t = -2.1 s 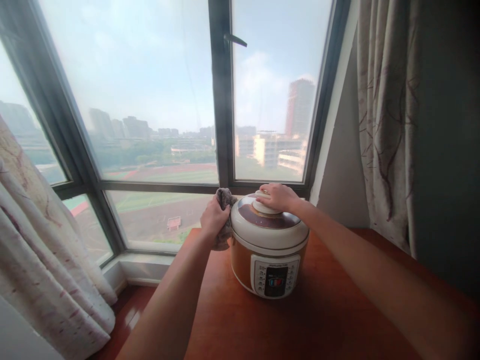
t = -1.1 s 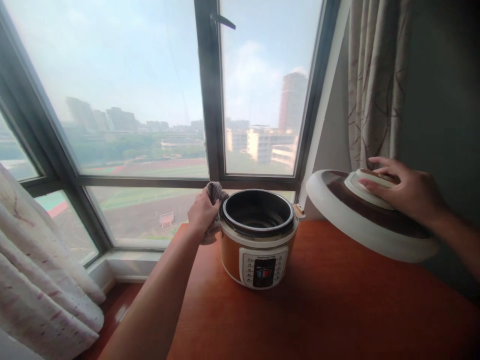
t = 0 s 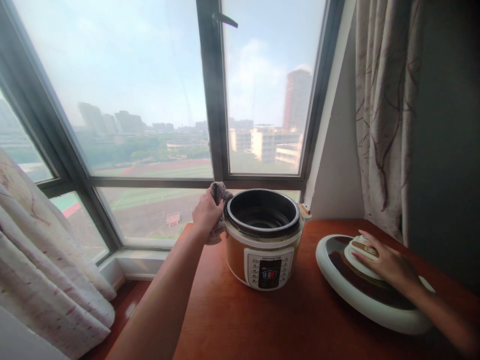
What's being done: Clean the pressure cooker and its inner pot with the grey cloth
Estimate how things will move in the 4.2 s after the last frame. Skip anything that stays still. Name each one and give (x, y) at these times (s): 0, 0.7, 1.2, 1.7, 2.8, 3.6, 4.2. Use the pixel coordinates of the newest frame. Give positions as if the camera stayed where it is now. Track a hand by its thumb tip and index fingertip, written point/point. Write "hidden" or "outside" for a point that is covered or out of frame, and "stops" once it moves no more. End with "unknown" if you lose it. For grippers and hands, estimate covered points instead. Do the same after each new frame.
white and brown cooker lid: (369, 279) (366, 281) (365, 281) (355, 272) (348, 266) stops
grey cloth: (217, 210) (218, 211) (218, 211) (217, 211) (204, 206) (225, 199) (227, 196)
left hand: (222, 199)/(214, 192) (221, 200)/(214, 194) (221, 200)/(214, 193) (221, 200)/(214, 193) (213, 193)/(205, 192) (237, 201)/(228, 190) (233, 201)/(229, 191)
right hand: (355, 250)/(359, 231) (349, 254)/(353, 240) (348, 254)/(349, 240) (340, 245)/(341, 233) (316, 199)/(311, 195) (295, 207)/(293, 209) (293, 208)/(291, 208)

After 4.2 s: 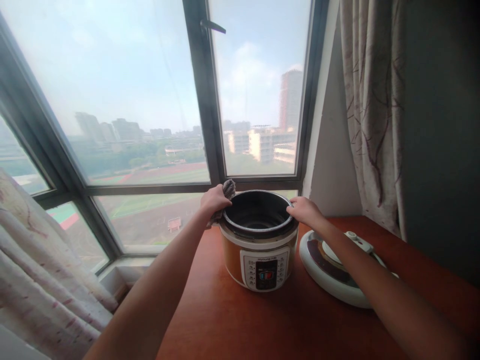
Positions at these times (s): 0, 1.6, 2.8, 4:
black-lined inner pot: (258, 212) (255, 191) (258, 314) (273, 334)
grey cloth: (223, 200) (218, 182) (172, 271) (209, 297)
left hand: (229, 205)/(225, 195) (227, 178)/(222, 171) (197, 271)/(186, 246) (224, 292)/(220, 278)
right hand: (289, 209)/(287, 209) (281, 182)/(279, 181) (311, 264)/(300, 239) (311, 289)/(299, 274)

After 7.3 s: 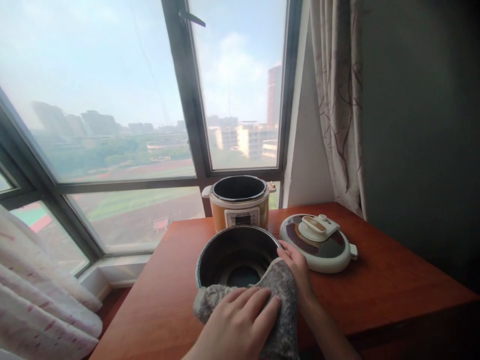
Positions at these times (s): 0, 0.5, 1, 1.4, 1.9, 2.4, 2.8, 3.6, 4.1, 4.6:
black-lined inner pot: (240, 265) (232, 276) (232, 276) (232, 276) (232, 276) (236, 275) (233, 280) (231, 281) (232, 283) (223, 292)
grey cloth: (264, 302) (260, 303) (260, 297) (255, 271) (265, 318) (251, 318) (252, 305) (266, 297) (259, 310) (265, 308)
left hand: (269, 330)/(281, 302) (265, 329)/(275, 302) (244, 315)/(256, 287) (234, 266)/(246, 251) (237, 338)/(255, 306) (208, 286)/(222, 276) (207, 296)/(225, 273) (219, 305)/(228, 298) (222, 313)/(229, 330) (198, 298)/(196, 321)
right hand: (277, 245)/(273, 241) (284, 246)/(280, 242) (289, 283)/(277, 264) (274, 256)/(267, 244) (298, 312)/(282, 315) outside/(242, 306) (240, 357)/(246, 318) (272, 331)/(264, 301) (250, 339)/(255, 320) (273, 344)/(266, 314)

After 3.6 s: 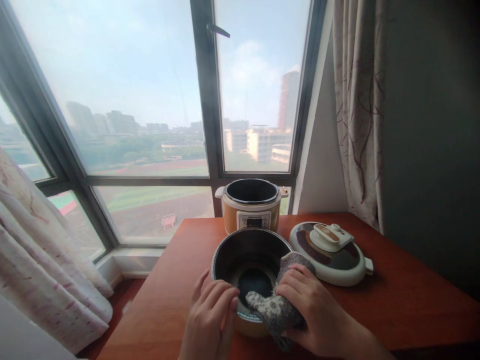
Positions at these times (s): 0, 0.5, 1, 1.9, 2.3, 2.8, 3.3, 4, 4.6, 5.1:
black-lined inner pot: (253, 278) (254, 279) (246, 287) (257, 278) (256, 278) (256, 279) (255, 277) (250, 285) (255, 275) (255, 279)
grey cloth: (279, 300) (272, 312) (277, 311) (276, 307) (273, 309) (289, 299) (273, 309) (279, 312) (271, 306) (276, 310)
left hand: (233, 302)/(242, 296) (236, 310)/(242, 327) (214, 292)/(211, 314) (243, 314)/(253, 314) (235, 302)/(243, 298) (234, 300)/(243, 298) (246, 320)/(254, 330) (219, 285)/(215, 309) (241, 315)/(249, 323) (225, 287)/(224, 310)
right hand: (285, 335)/(276, 303) (262, 340)/(268, 322) (284, 349)/(279, 318) (268, 332)/(264, 316) (273, 334)/(267, 317) (303, 326)/(287, 304) (270, 339)/(274, 324) (286, 345)/(279, 318) (266, 329)/(270, 317) (277, 341)/(277, 315)

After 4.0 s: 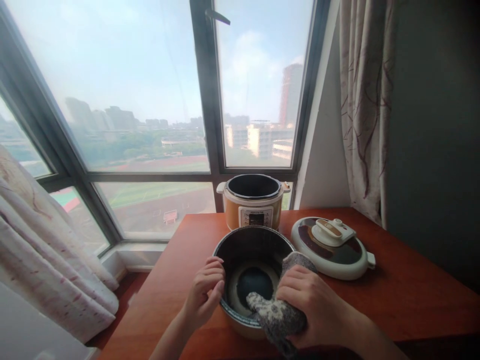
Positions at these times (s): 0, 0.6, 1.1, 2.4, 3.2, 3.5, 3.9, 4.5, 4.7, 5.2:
grey cloth: (281, 305) (273, 299) (278, 303) (280, 300) (280, 302) (274, 302) (288, 295) (275, 300) (273, 303) (287, 297)
left hand: (221, 279)/(217, 302) (243, 308)/(251, 316) (228, 281)/(226, 303) (240, 313)/(249, 318) (246, 322)/(255, 318) (245, 315)/(248, 327) (227, 292)/(225, 312) (239, 320)/(251, 320) (241, 308)/(247, 323) (225, 290)/(221, 310)
right hand: (288, 337)/(281, 311) (269, 322)/(272, 310) (279, 333)/(279, 308) (284, 325)/(280, 305) (280, 329)/(278, 311) (270, 331)/(271, 315) (296, 325)/(289, 307) (271, 326)/(275, 313) (266, 330)/(271, 318) (298, 331)/(293, 308)

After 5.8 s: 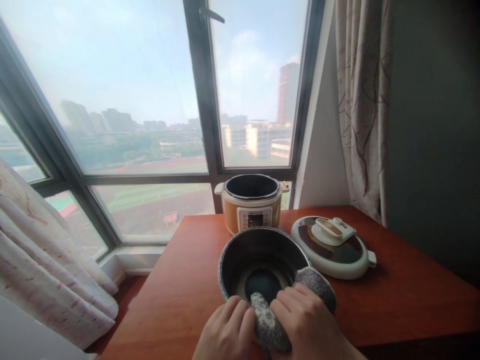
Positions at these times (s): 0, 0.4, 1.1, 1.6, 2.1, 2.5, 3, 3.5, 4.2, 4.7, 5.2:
black-lined inner pot: (264, 276) (262, 275) (253, 279) (254, 277) (250, 281) (252, 277) (252, 278) (251, 280) (256, 275) stops
grey cloth: (279, 310) (280, 308) (283, 303) (278, 304) (283, 300) (278, 303) (271, 309) (285, 293) (276, 305) (290, 291) (282, 298)
left hand: (245, 323)/(254, 328) (243, 311)/(248, 320) (229, 323)/(248, 310) (243, 326)/(252, 335) (217, 290)/(220, 308) (223, 317)/(241, 312) (232, 334)/(243, 333) (217, 289)/(218, 304) (247, 318)/(249, 331) (228, 291)/(228, 308) (233, 308)/(242, 310)
right hand: (270, 332)/(277, 323) (279, 344)/(285, 323) (291, 339)/(287, 315) (280, 343)/(280, 323) (291, 338)/(288, 315) (280, 337)/(281, 316) (262, 330)/(267, 325) (298, 324)/(291, 305) (269, 334)/(273, 324) (301, 317)/(288, 303) (285, 325)/(284, 309)

